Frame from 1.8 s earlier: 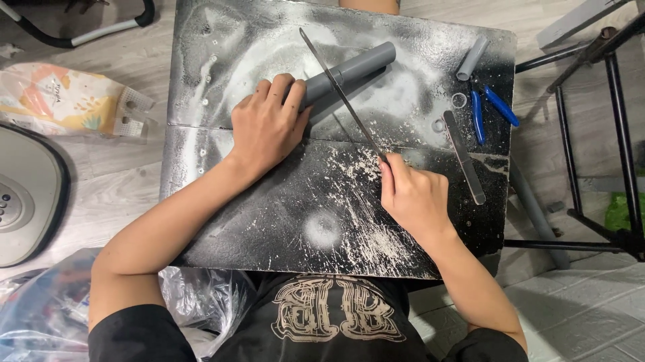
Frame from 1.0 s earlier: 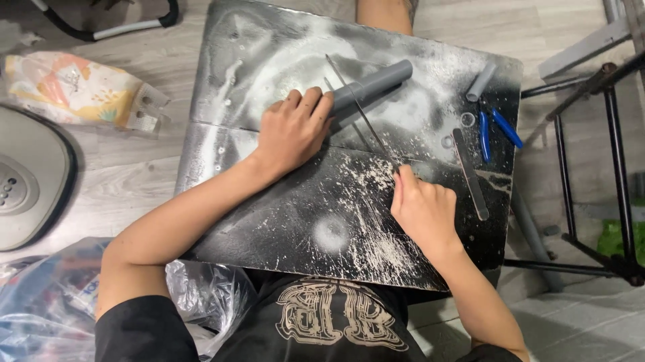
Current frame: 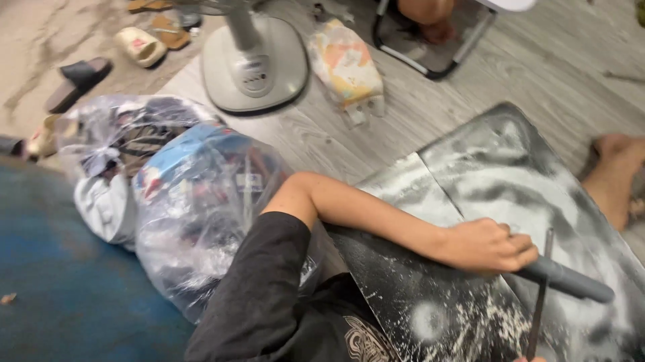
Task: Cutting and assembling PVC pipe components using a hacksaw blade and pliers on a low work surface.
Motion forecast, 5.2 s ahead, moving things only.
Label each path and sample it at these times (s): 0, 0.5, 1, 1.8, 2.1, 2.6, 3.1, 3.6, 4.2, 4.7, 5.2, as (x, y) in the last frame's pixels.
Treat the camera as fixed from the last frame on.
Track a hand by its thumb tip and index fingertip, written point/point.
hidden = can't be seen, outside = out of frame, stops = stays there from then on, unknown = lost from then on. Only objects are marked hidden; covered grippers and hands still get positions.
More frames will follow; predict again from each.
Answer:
long gray PVC pipe with elbow: (557, 276) (581, 323) (582, 310) (581, 312) (586, 314) (580, 309) (590, 316) (583, 322) (583, 319) (580, 318) (582, 312)
hacksaw blade with black grip: (540, 302) (564, 319) (558, 302) (574, 289) (575, 298) (570, 293) (570, 307) (581, 292) (565, 321) (559, 335) (556, 328)
left hand: (515, 249)/(521, 246) (533, 290)/(557, 289) (537, 282)/(557, 275) (515, 294)/(560, 281) (535, 301)/(550, 289) (524, 299)/(549, 285) (532, 303)/(562, 295) (532, 304)/(557, 301) (531, 300)/(559, 294) (529, 299)/(555, 295) (531, 294)/(558, 289)
right hand: (506, 322)/(514, 328) outside outside/(539, 361) (551, 353)/(550, 352) outside (543, 356)/outside outside (551, 349)/(558, 351) outside outside outside

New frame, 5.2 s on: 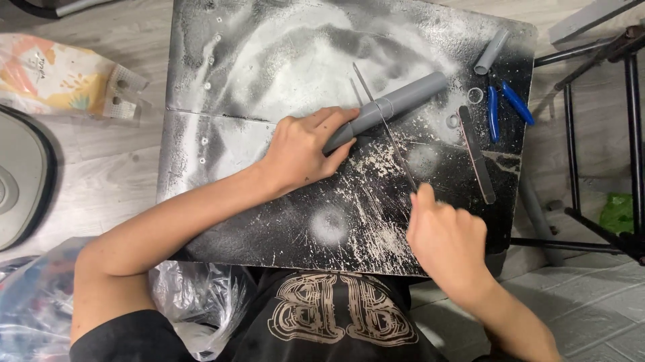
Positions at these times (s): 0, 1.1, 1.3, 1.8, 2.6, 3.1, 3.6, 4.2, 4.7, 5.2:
long gray PVC pipe with elbow: (383, 110) (375, 102) (375, 102) (390, 117) (371, 88) (400, 122) (354, 55) (359, 62) (370, 97) (369, 80)
hacksaw blade with black grip: (389, 134) (406, 109) (396, 113) (382, 93) (394, 129) (391, 88) (373, 94) (386, 116) (418, 83) (377, 99)
left hand: (348, 134)/(356, 112) (340, 128)/(345, 102) (339, 125)/(342, 98) (350, 139)/(354, 112) (336, 113)/(334, 85) (355, 146)/(358, 120) (319, 89)/(311, 56) (318, 95)/(315, 59) (335, 117)/(332, 90) (324, 102)/(329, 85)
right hand: (417, 198)/(425, 196) (423, 178)/(418, 196) (415, 182)/(414, 202) (400, 156)/(400, 182) (423, 197)/(427, 226) (410, 157)/(403, 179) (404, 167)/(403, 190) (422, 189)/(423, 195) (428, 160)/(418, 176) (408, 177)/(409, 182)

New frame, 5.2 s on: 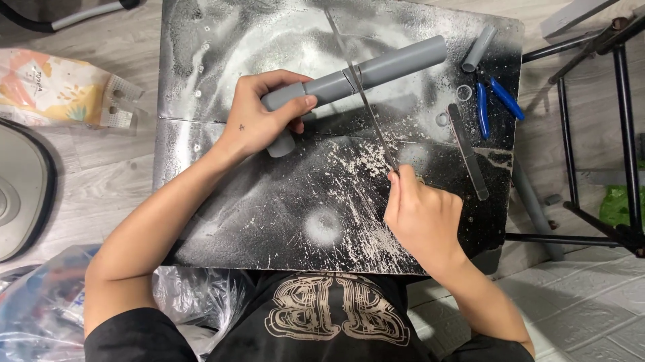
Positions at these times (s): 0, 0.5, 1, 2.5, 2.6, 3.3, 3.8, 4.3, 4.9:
long gray PVC pipe with elbow: (353, 79) (348, 79) (343, 52) (368, 154) (368, 155) (355, 166) (361, 153) (357, 118) (338, 87)
hacksaw blade with black grip: (364, 99) (370, 107) (414, 106) (401, 104) stops
left hand: (310, 103)/(315, 86) (308, 103)/(311, 84) (308, 94)/(305, 72) (340, 160)/(322, 138) (341, 161)/(323, 138) (314, 161)/(309, 151) (322, 158)/(319, 136) (306, 118)/(312, 91) (297, 103)/(293, 81)
right hand: (397, 173)/(399, 178) (407, 182)/(406, 186) (424, 156)/(430, 156) (391, 154)/(417, 155) (398, 152)/(415, 154) (385, 151)/(394, 162) (393, 145)/(396, 141) (409, 128)/(417, 110) (467, 127)/(470, 133)

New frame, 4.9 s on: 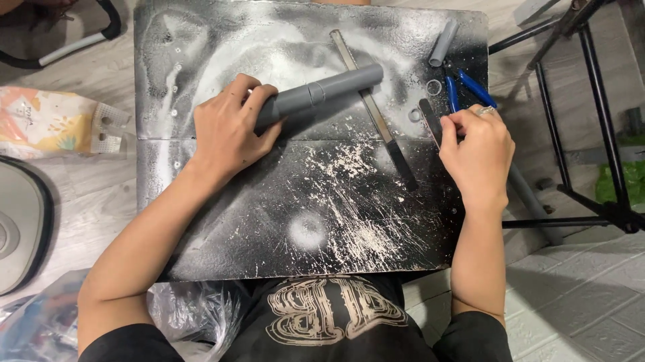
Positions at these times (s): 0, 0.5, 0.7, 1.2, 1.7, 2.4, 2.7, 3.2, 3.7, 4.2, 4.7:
long gray PVC pipe with elbow: (314, 95) (311, 82) (314, 81) (329, 93) (338, 100) stops
blue-handled cutting pliers: (462, 88) (463, 88) (463, 96) (416, 121) (373, 131) (370, 134) (367, 135) (369, 138) (374, 137) (371, 136) (391, 132)
left hand: (276, 113)/(269, 93) (277, 107)/(265, 84) (278, 107)/(265, 84) (284, 115)/(278, 94) (293, 130)/(287, 108) (298, 138)/(291, 114) (298, 137)/(292, 114) (296, 139)/(289, 114) (296, 138)/(292, 113) stops
right hand: (445, 121)/(449, 127) (451, 113)/(471, 100) (450, 120)/(478, 101) (410, 138)/(420, 109) (361, 138)/(381, 113) (355, 143)/(377, 115) (350, 144)/(374, 119) (355, 145)/(368, 128) (358, 141)/(377, 121) (359, 138)/(376, 122) (382, 133)/(392, 121)

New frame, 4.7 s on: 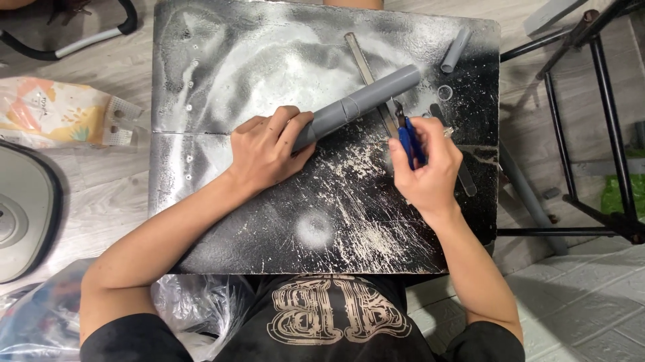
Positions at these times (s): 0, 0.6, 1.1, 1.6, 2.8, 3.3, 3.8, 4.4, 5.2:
long gray PVC pipe with elbow: (354, 106) (338, 89) (340, 89) (309, 53) (366, 108) (363, 101) (344, 104) (364, 110) (361, 121)
blue-handled cutting pliers: (407, 135) (422, 130) (439, 116) (408, 138) (378, 161) (380, 151) (369, 160) (381, 159) (374, 165)
left hand: (311, 137)/(308, 113) (302, 116)/(290, 97) (301, 119)/(291, 96) (287, 109)/(294, 86) (322, 151)/(325, 117) (338, 172)/(330, 129) (340, 178)/(325, 141) (335, 178)/(329, 133) (316, 185)/(335, 142)
right hand: (394, 136)/(404, 124) (415, 143)/(434, 120) (426, 125)/(441, 94) (387, 156)/(407, 127) (371, 163)/(364, 132) (378, 152)/(368, 138) (364, 160)/(361, 148) (373, 161)/(370, 149) (370, 166)/(355, 156)

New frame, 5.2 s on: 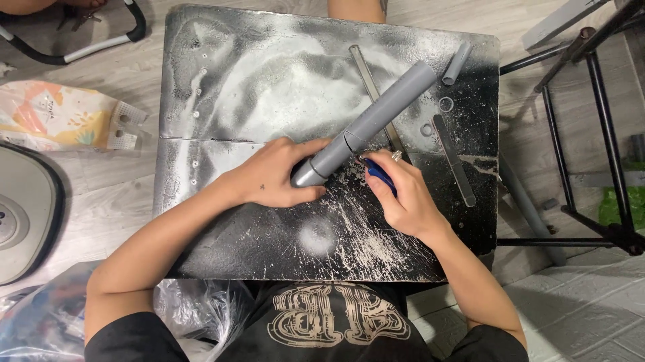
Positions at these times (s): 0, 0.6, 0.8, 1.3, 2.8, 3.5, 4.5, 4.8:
long gray PVC pipe with elbow: (364, 128) (358, 131) (359, 118) (365, 119) (367, 124) (372, 131) (366, 141) (365, 141)
blue-handled cutting pliers: (376, 171) (377, 173) (378, 165) (372, 176) (377, 168) (394, 168) (388, 165) (387, 161)
left hand: (318, 189)/(337, 147) (318, 190)/(339, 154) (327, 187)/(346, 151) (330, 190)/(342, 146) (316, 166)/(323, 127) (320, 167)/(330, 129) (330, 163)/(336, 129) (329, 162)/(335, 129)
right hand: (372, 171)/(357, 162) (376, 173)/(357, 168) (383, 169)/(360, 164) (381, 169)/(356, 178) (371, 169)/(369, 164) (388, 168)/(379, 162) (391, 168)/(392, 193) (392, 165)/(391, 191)

